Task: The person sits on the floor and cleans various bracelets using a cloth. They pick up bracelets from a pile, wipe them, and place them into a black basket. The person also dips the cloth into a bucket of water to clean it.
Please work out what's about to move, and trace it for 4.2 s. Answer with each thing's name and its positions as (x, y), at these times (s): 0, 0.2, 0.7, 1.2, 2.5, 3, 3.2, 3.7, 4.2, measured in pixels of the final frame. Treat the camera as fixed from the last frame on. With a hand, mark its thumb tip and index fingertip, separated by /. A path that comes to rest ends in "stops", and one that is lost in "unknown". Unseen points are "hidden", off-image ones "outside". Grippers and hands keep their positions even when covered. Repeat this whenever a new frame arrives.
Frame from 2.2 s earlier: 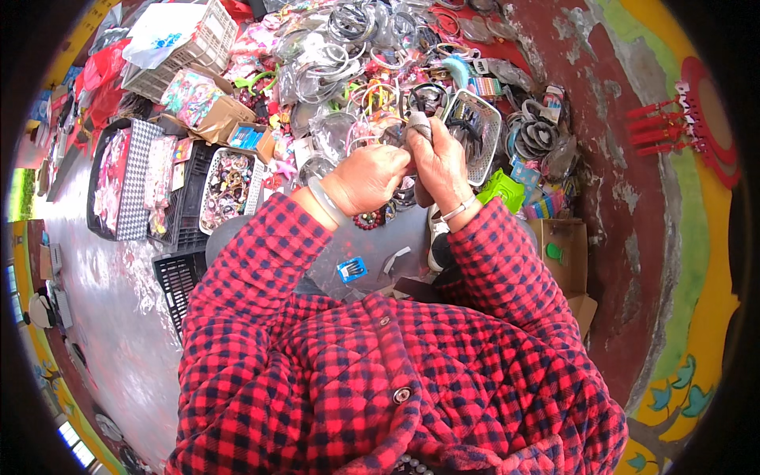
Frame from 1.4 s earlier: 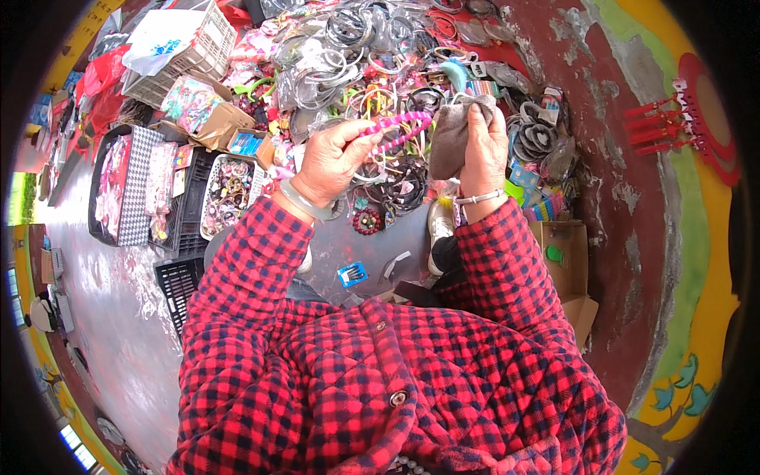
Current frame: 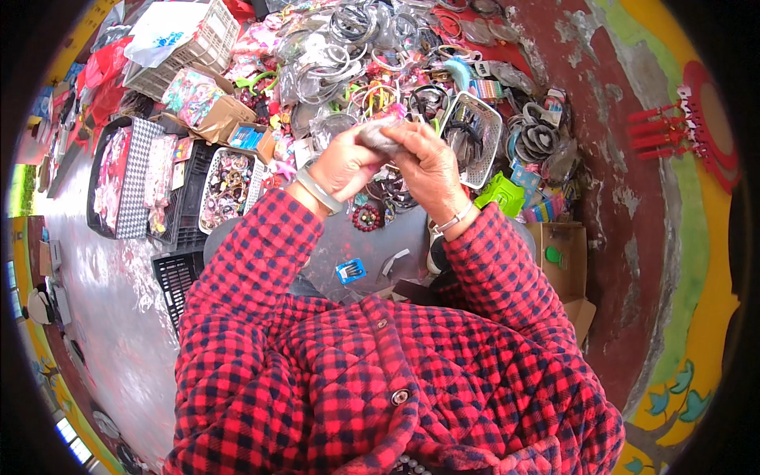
pink wavy headband: (392, 113) (380, 104) (353, 97) (390, 118) (393, 147) (376, 179) (380, 188) (382, 149) (376, 160)
grey cleaning cloth: (380, 138) (378, 139) (363, 163) (448, 130) (453, 132) (400, 149) (403, 151) (421, 162) (423, 170)
left hand: (385, 151)/(398, 120) (360, 130)/(391, 109) (361, 112)/(380, 106) (377, 130)/(392, 116) (372, 132)/(384, 134) (387, 151)/(389, 158) (390, 150)/(390, 159) (352, 128)/(360, 134) (376, 133)/(382, 150)
right hand: (394, 152)/(386, 132) (394, 150)/(386, 131) (376, 172)/(364, 156) (455, 117)/(459, 94) (470, 112)/(473, 86) (400, 164)/(394, 123) (395, 161)/(397, 135) (416, 146)/(405, 122) (412, 150)/(404, 130)

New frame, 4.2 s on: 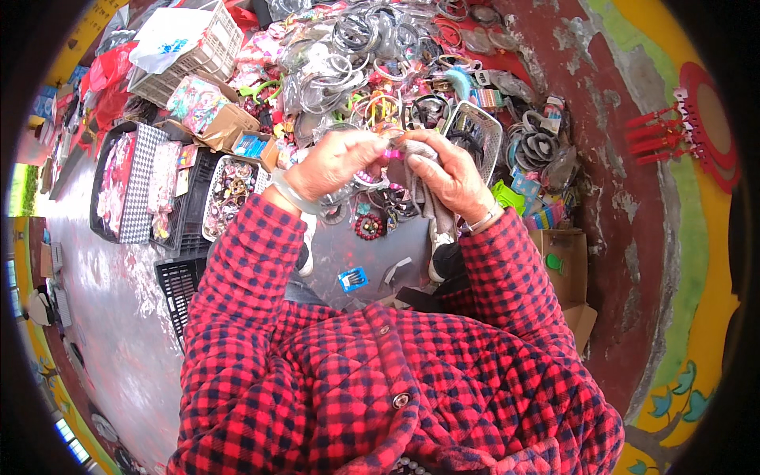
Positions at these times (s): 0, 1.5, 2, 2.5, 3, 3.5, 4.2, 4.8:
pink wavy headband: (380, 169) (383, 155) (388, 168) (340, 111) (327, 106) (376, 125) (411, 150) (414, 157)
grey cleaning cloth: (425, 178) (433, 174) (425, 171) (461, 151) (448, 138) (413, 120) (396, 155) (442, 107)
left hand: (380, 143)/(385, 159) (356, 115)/(359, 135) (388, 162)/(394, 156) (306, 95)/(316, 106) (328, 108)/(343, 118) (372, 141)/(384, 159) (384, 157)/(382, 169) (382, 162)/(393, 168)
right hand: (415, 159)/(407, 140) (430, 143)/(416, 134) (421, 147)/(410, 141) (474, 123)/(458, 118) (471, 119)/(459, 103) (435, 142)/(421, 115) (412, 172)/(395, 149) (449, 133)/(439, 119)

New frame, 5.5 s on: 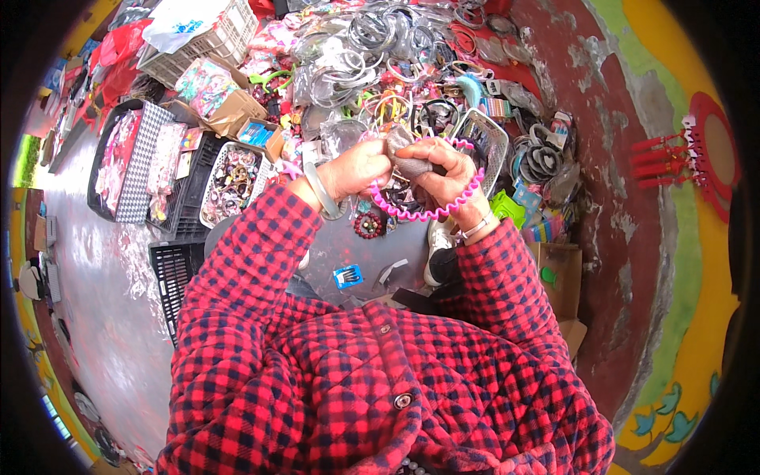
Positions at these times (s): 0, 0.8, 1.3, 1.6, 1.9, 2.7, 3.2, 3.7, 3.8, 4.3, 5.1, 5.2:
pink wavy headband: (427, 180) (415, 152) (393, 154) (394, 165) (413, 154) (383, 161) (380, 161) (367, 141) (346, 122) (365, 152) (388, 157) (387, 158)
grey cleaning cloth: (405, 152) (377, 154) (368, 191) (381, 229) (375, 175) (371, 227) (414, 257) (466, 152) (456, 185) (410, 204) (430, 204) (430, 205)
left hand: (390, 164)/(402, 167) (380, 120)/(400, 125) (371, 100)/(383, 101) (378, 107)/(386, 106) (388, 121)/(406, 115) (377, 103)/(383, 109) (370, 128)/(376, 131) (376, 135)/(391, 148) (379, 143)/(397, 163) (380, 170)/(394, 185) (364, 129)/(371, 134) (363, 128)/(370, 135)
right hand: (421, 176)/(403, 155) (392, 179)/(378, 165) (407, 215)/(376, 206) (427, 236)/(399, 239) (409, 198)/(391, 184) (413, 232)/(381, 237) (465, 239)/(438, 246) (494, 138)/(475, 127) (471, 140)/(450, 142) (411, 161)/(402, 171) (431, 155)/(425, 173) (432, 155)/(425, 173)

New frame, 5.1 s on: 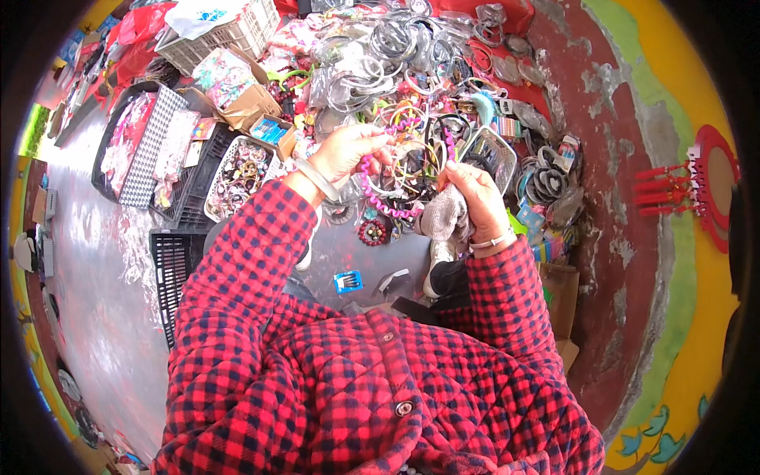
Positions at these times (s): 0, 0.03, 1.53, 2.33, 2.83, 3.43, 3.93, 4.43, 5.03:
pink wavy headband: (406, 166) (406, 167) (390, 151) (408, 136) (397, 175) (407, 136) (407, 168) (402, 197) (398, 137)
grey cleaning cloth: (444, 216) (444, 217) (437, 208) (441, 201) (442, 200) (450, 194) (446, 160) (417, 160) (459, 168)
left hand: (384, 136)/(390, 142) (384, 136)/(390, 143) (359, 112)/(367, 112) (363, 125)/(373, 114) (381, 149)/(388, 158) (383, 149)/(395, 152) (407, 178)/(417, 169) (405, 171)/(409, 176) (376, 130)/(389, 124)
right hand: (450, 169)/(442, 185) (450, 169)/(442, 185) (443, 173)/(436, 148) (446, 167)/(441, 158) (441, 169)/(438, 162) (465, 158)/(456, 154) (459, 163)/(462, 130) (427, 176)/(418, 154) (463, 160)/(464, 144)

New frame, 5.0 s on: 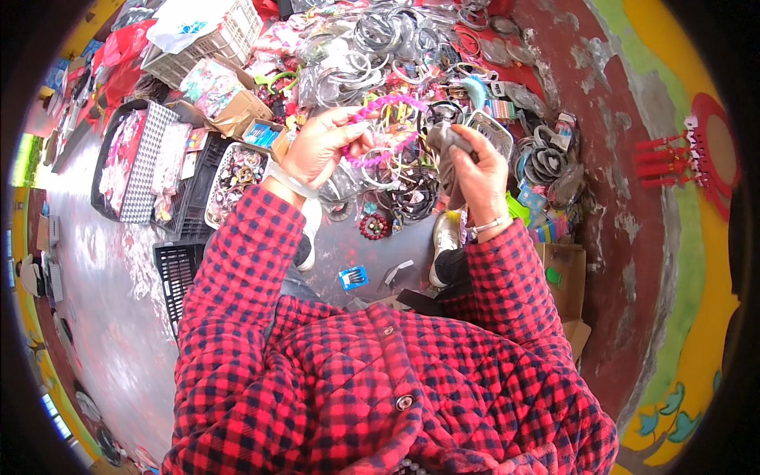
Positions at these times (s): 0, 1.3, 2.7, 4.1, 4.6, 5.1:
pink wavy headband: (385, 128) (356, 145) (158, 317) (201, 298) (198, 293) hidden
grey cleaning cloth: (451, 154) (391, 153) (434, 194) (420, 213) (416, 208) (466, 232)
left hand: (361, 123)/(375, 116) (367, 128)/(379, 127) (162, 331)/(156, 324) (196, 310)/(198, 310) (194, 307)/(189, 299) (210, 236)/(213, 227)
right hand: (454, 146)/(454, 129) (402, 174)/(392, 163) (434, 177)/(421, 177) (422, 198)/(414, 202) (426, 189)/(414, 183) (491, 211)/(478, 184)

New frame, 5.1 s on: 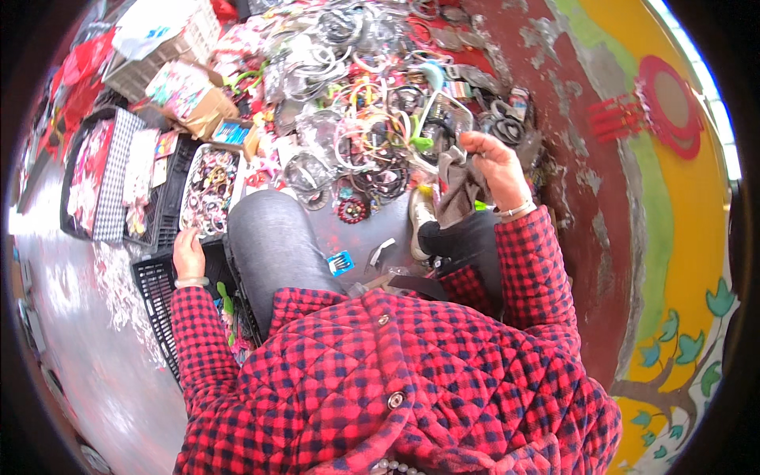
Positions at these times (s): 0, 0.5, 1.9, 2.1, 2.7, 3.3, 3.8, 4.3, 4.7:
grey cleaning cloth: (458, 184) (555, 193) (438, 419) (419, 395) (419, 384) (426, 391) (430, 401) (428, 409) (429, 411)
left hand: (193, 239)/(194, 230) (348, 124)/(373, 111) (428, 186)/(429, 182) (420, 187)/(420, 183) (396, 184)/(399, 180) (405, 190)/(406, 187) (420, 210)/(422, 206) (433, 221)/(435, 218) (432, 221)/(434, 218)
right hand: (477, 163)/(464, 142) (596, 193)/(597, 187) (451, 433)/(455, 432) (433, 417)/(437, 414) (417, 376)/(423, 381) (429, 401)/(429, 398) (436, 409)/(434, 408) (438, 411)/(435, 409) (441, 412)/(437, 410)

